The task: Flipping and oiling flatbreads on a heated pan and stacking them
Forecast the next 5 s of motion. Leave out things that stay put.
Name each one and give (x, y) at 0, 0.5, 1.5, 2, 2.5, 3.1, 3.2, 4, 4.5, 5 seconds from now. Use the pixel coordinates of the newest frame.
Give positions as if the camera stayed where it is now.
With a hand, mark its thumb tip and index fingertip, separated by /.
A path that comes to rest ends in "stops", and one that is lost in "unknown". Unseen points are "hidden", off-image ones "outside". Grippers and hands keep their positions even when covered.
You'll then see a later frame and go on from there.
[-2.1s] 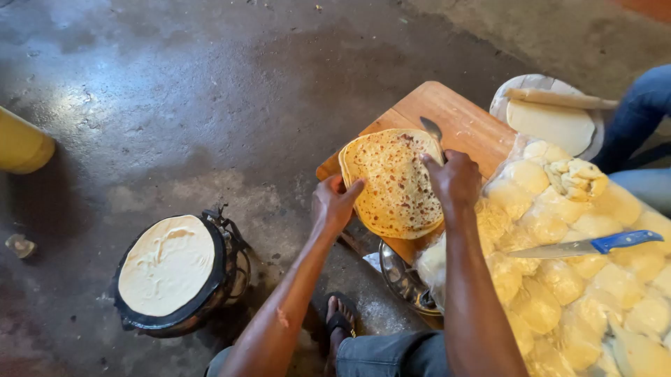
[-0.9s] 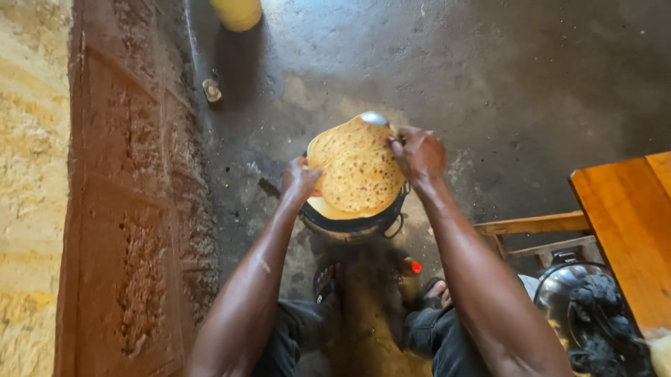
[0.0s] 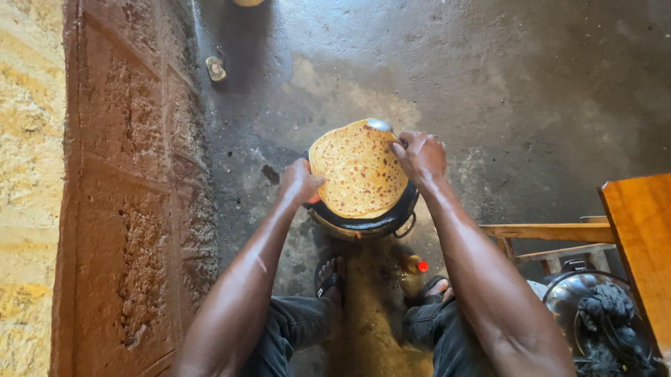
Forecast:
stack of browned flatbreads: (359, 170) (359, 169) (355, 168) (359, 173) (341, 169) (344, 166) (347, 169) (348, 174) (352, 174) (361, 170)
metal spoon: (388, 131) (419, 128) (458, 151) (445, 169) (470, 183) (448, 264) (453, 257) (507, 172) (510, 197) hidden
oil bottle with red cap: (414, 268) (414, 268) (414, 268) (414, 268) (414, 268) (411, 265) (402, 260) (448, 179) (441, 190) (450, 147)
left hand: (329, 180)/(314, 177) (352, 168)/(344, 146) (389, 175)/(387, 147) (353, 144)/(351, 147) (360, 155)/(344, 152) (347, 149)/(355, 156) (364, 159)/(349, 149) (378, 164)/(368, 161) (376, 163)/(366, 159) (390, 163)/(384, 145)
right hand: (392, 148)/(396, 150) (436, 149)/(426, 145) (467, 140)/(453, 147) (457, 160)/(438, 161) (480, 161)/(465, 184) (413, 260)/(405, 251) (401, 270)/(403, 250) (449, 198)/(464, 176) (435, 212)/(460, 196) (420, 169)/(448, 144)

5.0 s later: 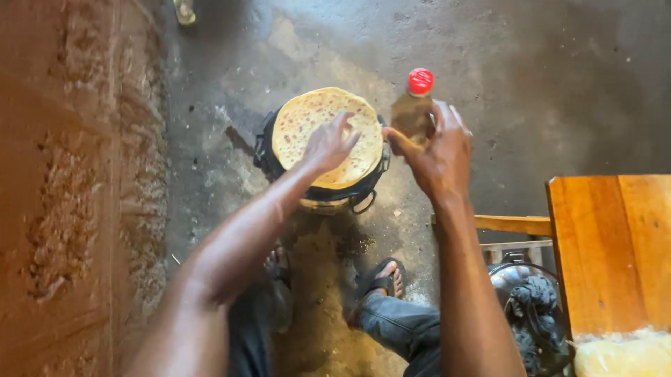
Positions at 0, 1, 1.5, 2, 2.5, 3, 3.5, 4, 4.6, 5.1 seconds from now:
stack of browned flatbreads: (326, 137) (321, 136) (321, 137) (316, 132) (297, 151) (317, 133) (314, 133) (333, 134) (323, 128) (330, 139)
metal spoon: hidden hidden hidden hidden (465, 134) (477, 135) (492, 137) (494, 145) hidden hidden
oil bottle with red cap: (415, 113) (457, 80) (461, 80) (441, 77) (426, 101) (431, 79) (452, 80) (454, 81) (455, 84) (463, 88)
left hand: (357, 133)/(354, 114) (360, 144)/(361, 115) (358, 124)/(344, 100) (351, 145)/(355, 118) (339, 137)/(328, 107) (364, 158)/(371, 128) (354, 135)/(344, 104) (360, 156)/(362, 123) (368, 137)/(355, 107) (367, 148)/(367, 115)
right hand: (383, 136)/(415, 113) (414, 105)/(448, 82) (417, 105)/(451, 85) (404, 106)/(440, 81) (410, 110)/(425, 80) (395, 107)/(435, 86) (412, 106)/(449, 85) (414, 104)/(450, 88) (415, 107)/(452, 87) (425, 111)/(459, 99)

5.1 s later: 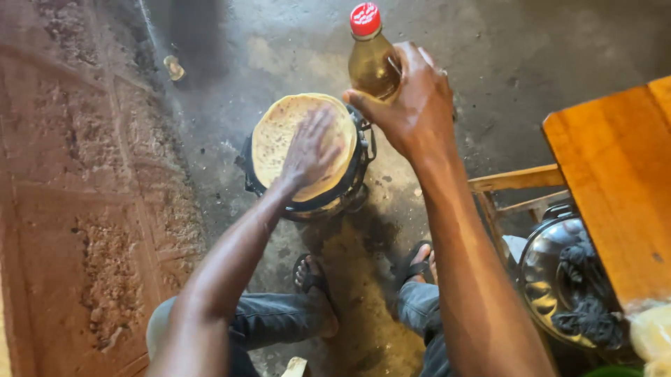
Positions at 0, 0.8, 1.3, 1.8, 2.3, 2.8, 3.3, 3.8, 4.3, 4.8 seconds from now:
stack of browned flatbreads: (304, 146) (284, 142) (296, 144) (298, 143) (300, 142) (300, 142) (300, 142) (303, 145) (307, 149) (301, 143)
metal spoon: hidden (384, 123) (427, 124) (434, 118) (440, 111) (419, 111) (396, 110) (367, 121) (364, 132) (371, 141)
oil bottle with red cap: (372, 60) (300, 117) (347, 115) (379, 120) (407, 211) (408, 238) stops
left hand: (342, 142)/(333, 108) (331, 144)/(326, 117) (335, 136)/(324, 109) (314, 119)/(303, 100) (413, 192)/(406, 187) (419, 235)/(413, 217) (334, 149)/(323, 127) (332, 116)/(320, 100) (343, 144)/(335, 113) (337, 153)/(333, 120)
right hand: (349, 98)/(383, 70) (293, 155)/(314, 117) (331, 153)/(355, 116) (364, 157)/(393, 122) (423, 125)/(435, 111) (395, 109)/(389, 129) (404, 81)/(393, 104) (371, 92)/(368, 112) (368, 109)/(364, 128) (379, 126)/(372, 131)

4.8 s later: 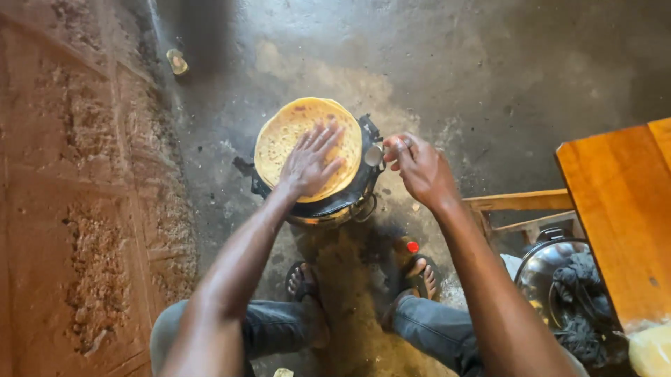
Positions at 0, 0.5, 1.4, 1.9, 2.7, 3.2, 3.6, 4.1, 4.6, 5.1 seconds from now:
stack of browned flatbreads: (308, 149) (318, 158) (317, 154) (310, 146) (309, 149) (309, 158) (311, 156) (312, 156) (297, 157) (298, 153)
metal spoon: (386, 153) (387, 154) (379, 95) (405, 128) (387, 144) (379, 137) (376, 141) (373, 130) (321, 135) (331, 153)
left hand: (344, 162)/(343, 130) (302, 127)/(307, 119) (348, 149)/(341, 138) (349, 131)/(334, 107) (347, 158)/(339, 124) (323, 127)/(304, 121) (274, 127)/(274, 120) (307, 138)/(305, 139) (261, 117)/(285, 130) (297, 137)/(292, 136)
right hand: (396, 140)/(386, 144) (411, 141)/(387, 148) (411, 93)/(387, 92) (431, 121)/(410, 125) (411, 126)/(393, 139) (393, 124)/(380, 134) (398, 135)/(383, 137) (392, 126)/(381, 129) (357, 140)/(335, 137) (343, 153)/(330, 153)

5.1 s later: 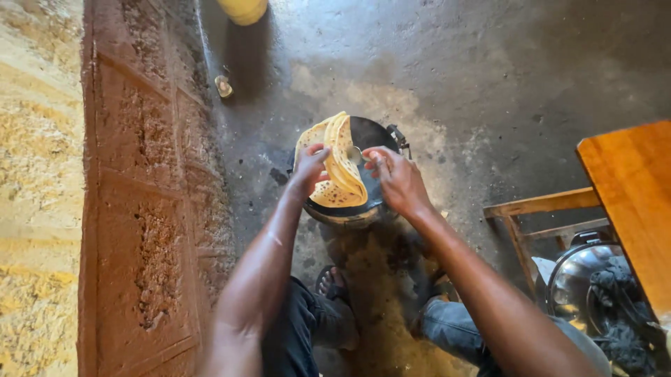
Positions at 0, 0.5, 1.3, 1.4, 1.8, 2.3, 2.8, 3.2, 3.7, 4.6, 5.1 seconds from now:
stack of browned flatbreads: (331, 161) (334, 163) (326, 161) (326, 161) (312, 158) (232, 206) (297, 121) (343, 159) (341, 159) (344, 159) (336, 154)
pale raw flatbread: hidden (368, 161) (368, 161) (368, 161) (357, 159) (339, 125) (343, 166) hidden hidden hidden hidden
metal spoon: (363, 155) (367, 140) (400, 141) (407, 158) (399, 164) (389, 172) (380, 179) (401, 177) (401, 177) (417, 149) (413, 157)
left hand: (331, 146)/(326, 145) (344, 146)/(339, 147) (339, 148)/(335, 149) (340, 147)/(336, 148) (320, 142)/(313, 141) (229, 189)/(222, 194) (283, 133)/(280, 108) (342, 195)/(359, 181) (334, 190)/(355, 178) (375, 173)/(379, 147) (371, 149)/(361, 128)
right hand: (374, 154)/(362, 155) (393, 139)/(376, 140) (418, 136)/(404, 138) (434, 145)/(418, 149) (382, 174)/(385, 173) (376, 167)/(370, 162) (393, 187)/(391, 187) (410, 183)/(404, 178) (412, 183)/(404, 179) (441, 144)/(438, 147) (428, 142)/(418, 150)

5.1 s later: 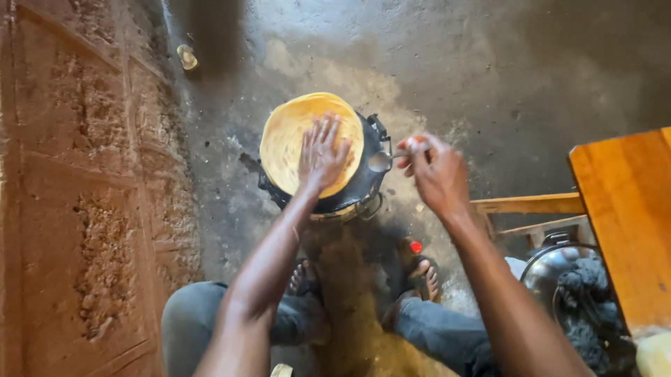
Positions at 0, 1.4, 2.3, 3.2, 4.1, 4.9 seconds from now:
stack of browned flatbreads: (311, 145) (306, 155) (314, 158) (321, 157) (319, 156) (325, 153)
oil bottle with red cap: (409, 250) (409, 250) (415, 158) (367, 157) (397, 93) (423, 206)
left hand: (349, 142)/(340, 118) (323, 143)/(307, 136) (337, 147)/(335, 144) (340, 142)/(339, 140) (351, 135)/(337, 116) (349, 145)/(347, 120)
right hand: (412, 142)/(400, 149) (429, 251)/(433, 249) (405, 168)/(432, 161) (364, 186)/(395, 162) (367, 130)/(397, 93) (408, 223)/(427, 202)

